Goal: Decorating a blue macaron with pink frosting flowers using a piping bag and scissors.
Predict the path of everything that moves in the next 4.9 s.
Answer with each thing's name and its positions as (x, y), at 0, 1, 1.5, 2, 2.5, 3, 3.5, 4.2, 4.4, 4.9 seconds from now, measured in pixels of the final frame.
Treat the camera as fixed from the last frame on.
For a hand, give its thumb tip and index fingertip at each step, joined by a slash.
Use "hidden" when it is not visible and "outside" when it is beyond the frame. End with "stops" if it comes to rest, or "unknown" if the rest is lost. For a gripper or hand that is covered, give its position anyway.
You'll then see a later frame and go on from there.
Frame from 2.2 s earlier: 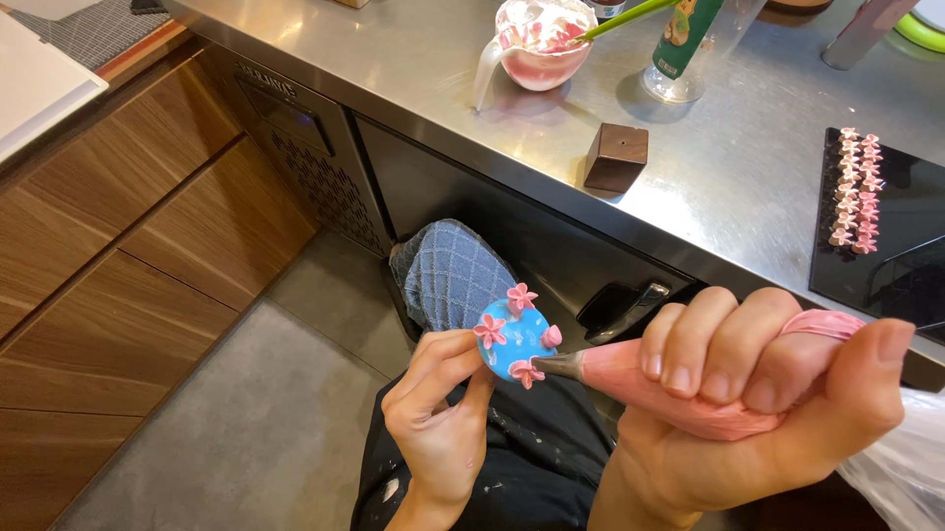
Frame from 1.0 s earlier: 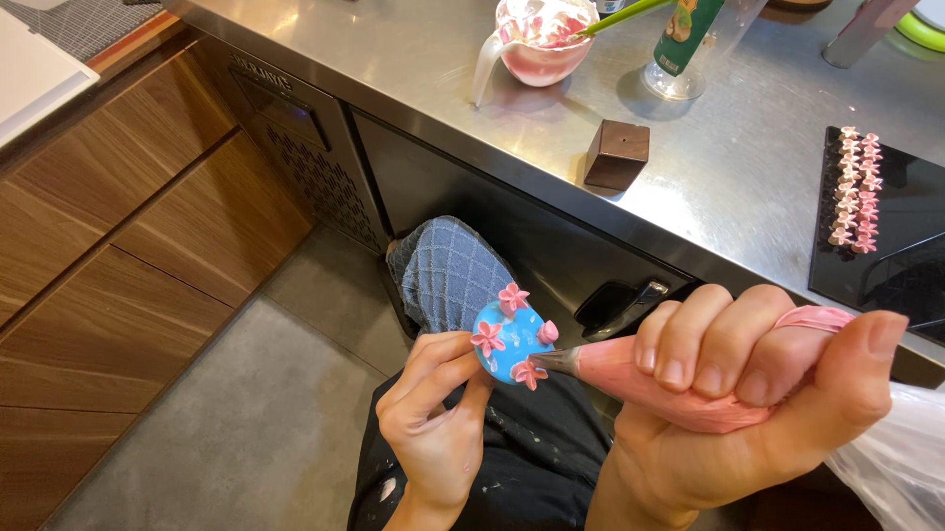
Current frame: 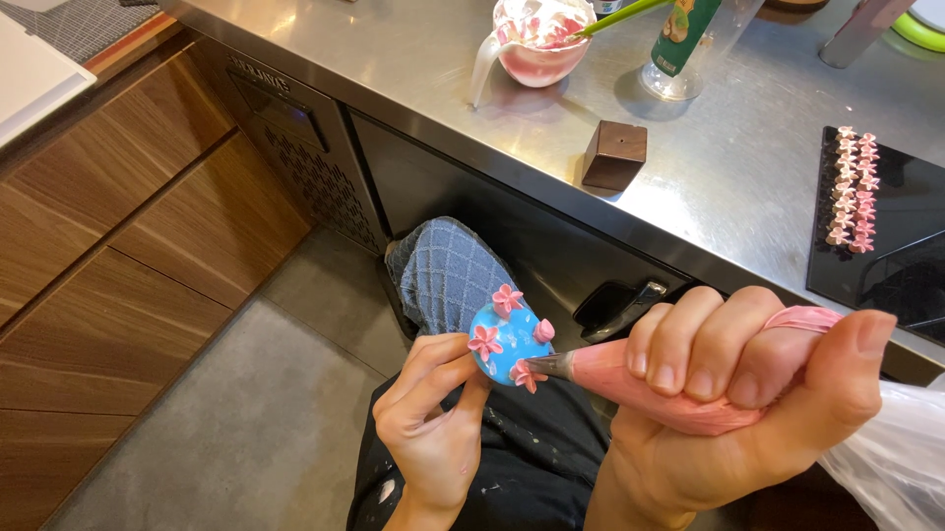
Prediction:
blue round flower nail: (509, 344) (488, 313) (532, 249) (490, 312) (494, 341) stops
pink frosting piping bag: (682, 385) (772, 450) (661, 391) (746, 397) (721, 400) (706, 392) (713, 387) stops
pink frosting flower: (543, 330) (524, 315) (536, 290) (502, 347) (530, 359) (530, 359) (532, 357) (541, 355) stops
pink frosting flower: (526, 375) (482, 338) (482, 225) (456, 320) (477, 373) (479, 376) (481, 378) (492, 381) stops
left hand: (494, 355)/(489, 369) (487, 331)/(478, 325) (539, 276)/(522, 262) (476, 328)/(463, 324) (480, 351)/(481, 359) (483, 353)/(483, 359) stops
right hand: (881, 331)/(746, 414) outside/(905, 510) (868, 365)/(720, 433) outside/(834, 432) outside/(789, 432) (928, 362)/(775, 428) outside/(780, 425) (943, 350)/(782, 419) stops

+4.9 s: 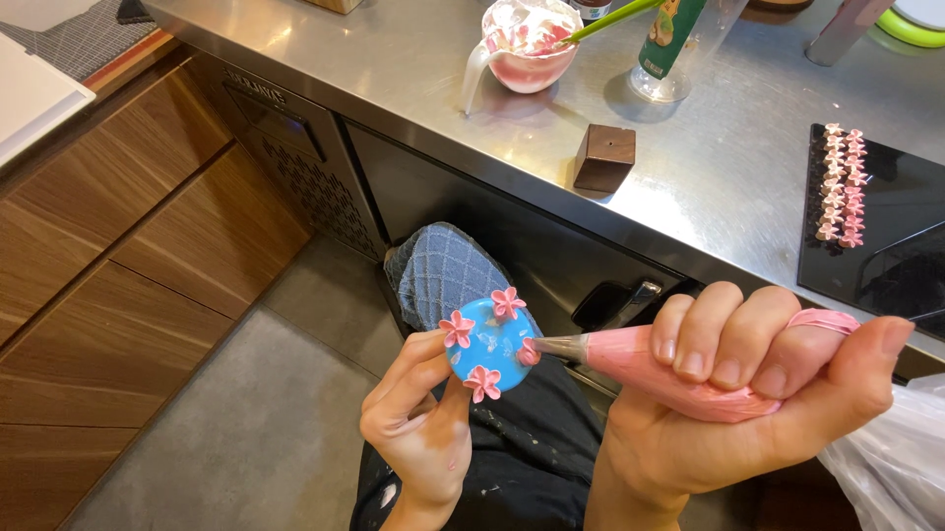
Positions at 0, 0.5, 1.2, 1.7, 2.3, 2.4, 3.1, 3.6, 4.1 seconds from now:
blue round flower nail: (490, 344) (487, 344) (494, 364) (496, 366) stops
pink frosting piping bag: (690, 372) (689, 378) (707, 362) (685, 363) stops
pink frosting flower: (483, 383) (480, 384) (523, 399) (526, 401) (527, 402) stops
left hand: (479, 356)/(476, 361) (477, 356)/(473, 358) (479, 379)/(481, 372) (480, 385)/(481, 376) (479, 382)/(480, 378) (484, 385)/(482, 380) stops
right hand: (896, 340)/(763, 406) (897, 340)/(764, 413) (920, 331)/(769, 393) (882, 330)/(753, 400) (890, 327)/(764, 397) (890, 327)/(759, 396) (886, 325)/(759, 395) (885, 330)/(756, 394) (898, 332)/(762, 402)

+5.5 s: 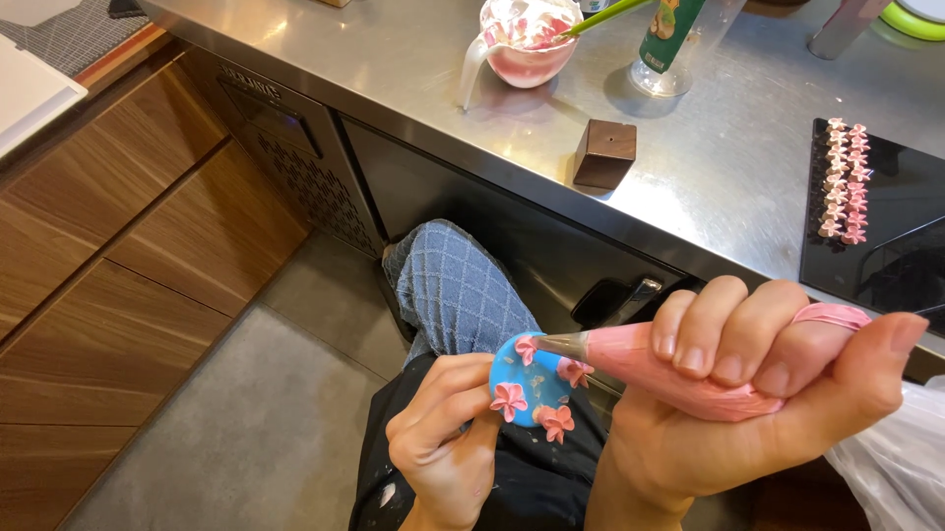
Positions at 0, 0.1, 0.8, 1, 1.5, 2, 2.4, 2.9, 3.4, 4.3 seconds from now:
blue round flower nail: (530, 381) (530, 381) (534, 383) (534, 382) (535, 382) (534, 383) (527, 377) (518, 352) stops
pink frosting piping bag: (691, 370) (694, 370) (696, 365) (697, 366) (690, 366) (688, 370) (732, 406) (707, 377) (652, 379) (654, 378)
pink frosting flower: (526, 348) (527, 348) (528, 352) (527, 352) (526, 350) (524, 350) (517, 346) (494, 353) (499, 369) (501, 372)
pink frosting flower: (574, 370) (574, 370) (578, 369) (577, 368) (575, 366) (571, 366) (571, 356) (527, 311) (516, 314) (516, 319)
left hand: (512, 382)/(512, 396) (512, 382)/(512, 395) (517, 386)/(516, 398) (519, 386)/(514, 398) (521, 387)/(516, 396) (516, 384)/(514, 399) (515, 380)/(508, 396) (503, 363)/(504, 371) (500, 365)/(499, 378) (505, 371)/(501, 381)
right hand: (907, 332)/(762, 404) (912, 337)/(768, 406) (909, 337)/(760, 398) (905, 339)/(763, 403) (899, 339)/(759, 403) (903, 339)/(759, 402) (943, 375)/(817, 454) (924, 336)/(793, 409) (844, 324)/(722, 401) (843, 322)/(720, 400)

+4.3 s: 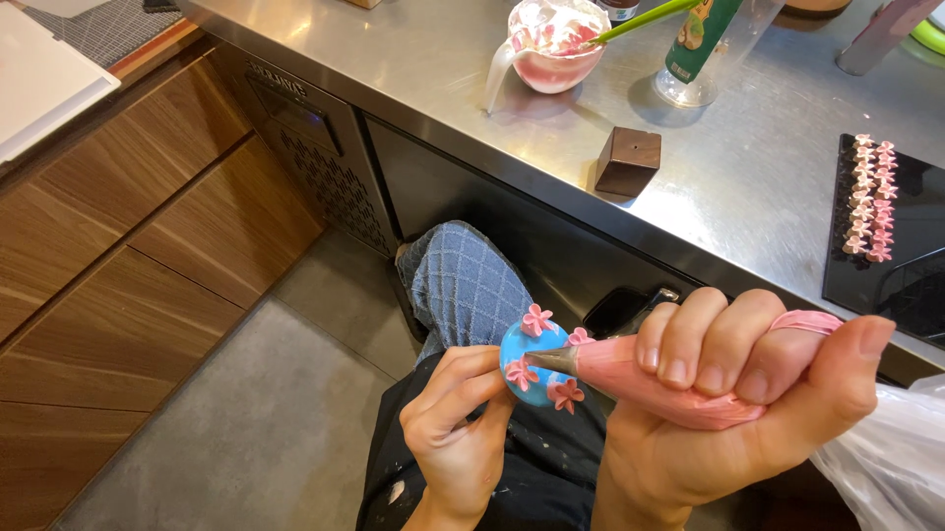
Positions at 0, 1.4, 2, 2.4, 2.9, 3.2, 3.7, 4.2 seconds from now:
blue round flower nail: (537, 360) (536, 360) (534, 359) (512, 346) stops
pink frosting piping bag: (679, 382) (674, 384) (691, 410) (695, 402) (677, 398) stops
pink frosting flower: (536, 320) (533, 320) (526, 318) (481, 328) (484, 334) (483, 337) (484, 341) (480, 347)
left hand: (523, 370)/(520, 380) (521, 370)/(517, 382) (517, 368)/(510, 382) (509, 359)/(499, 362) (502, 361)/(492, 371) stops
right hand: (877, 333)/(745, 406) (868, 332)/(741, 416) (898, 347)/(772, 439) (919, 370)/(779, 442) (882, 345)/(747, 426) (897, 355)/(756, 427) (889, 350)/(756, 421) (881, 347)/(746, 418)

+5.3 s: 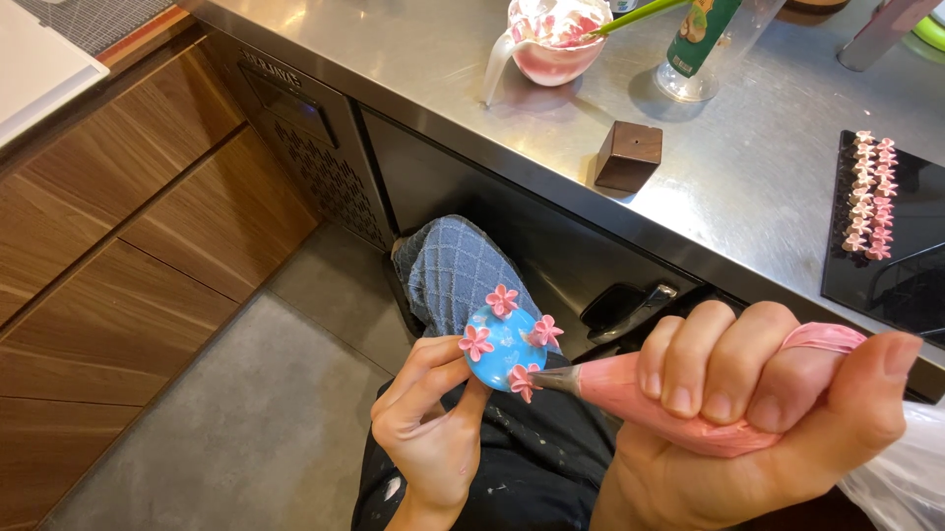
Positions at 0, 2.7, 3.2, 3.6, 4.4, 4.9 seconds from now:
blue round flower nail: (505, 348) hidden (533, 171) (560, 182) (542, 188) (549, 192)
pink frosting piping bag: (684, 401) (679, 92) stops
white plastic scissors: hidden outside outside outside (658, 205) (635, 181)
black rectangular board: (892, 235) (798, 228) (786, 204) stops
pink frosting flower: (523, 381) hidden hidden (531, 201) (546, 223) (553, 226)
pink frosting flower: (475, 342) hidden hidden (540, 150) (510, 178) (519, 184)
right hand: (904, 357)/(760, 432) (861, 239)/(866, 205) outside unknown

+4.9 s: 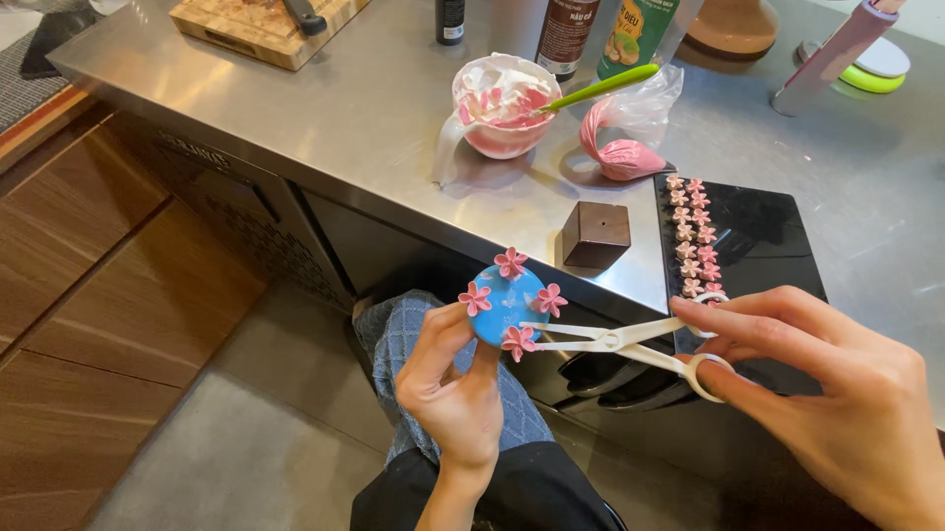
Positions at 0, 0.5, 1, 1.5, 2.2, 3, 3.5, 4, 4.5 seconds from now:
blue round flower nail: (509, 305) (509, 300) (485, 293) (467, 290) (477, 293) (546, 324) (589, 357) (603, 355) (547, 321)
white plastic scissors: (613, 341) (593, 324) (708, 348) (771, 343) (756, 343) (814, 384) (750, 409) (715, 390) (792, 366)
pink frosting flower: (518, 342) (519, 331) (626, 351) (704, 326) (698, 337) stops
pink frosting flower: (474, 299) (479, 295) (439, 294) (411, 289) (422, 292) (506, 344) (564, 382) (585, 390) (691, 373)
left hand: (504, 319)/(495, 312) (505, 312)/(498, 304) (495, 301)/(488, 320) (478, 298)/(458, 290) (488, 302)/(469, 292) (540, 337)/(525, 337) (571, 366)/(571, 369) (577, 363)/(579, 375) (544, 330)/(535, 326)
right hand: (693, 365)/(675, 315) (673, 350)/(654, 305) (791, 380)/(765, 330) (827, 377)/(807, 341) (811, 386)/(788, 343) (923, 439)/(899, 358) (824, 421)/(791, 353) (787, 407)/(758, 355) (871, 406)/(847, 346)

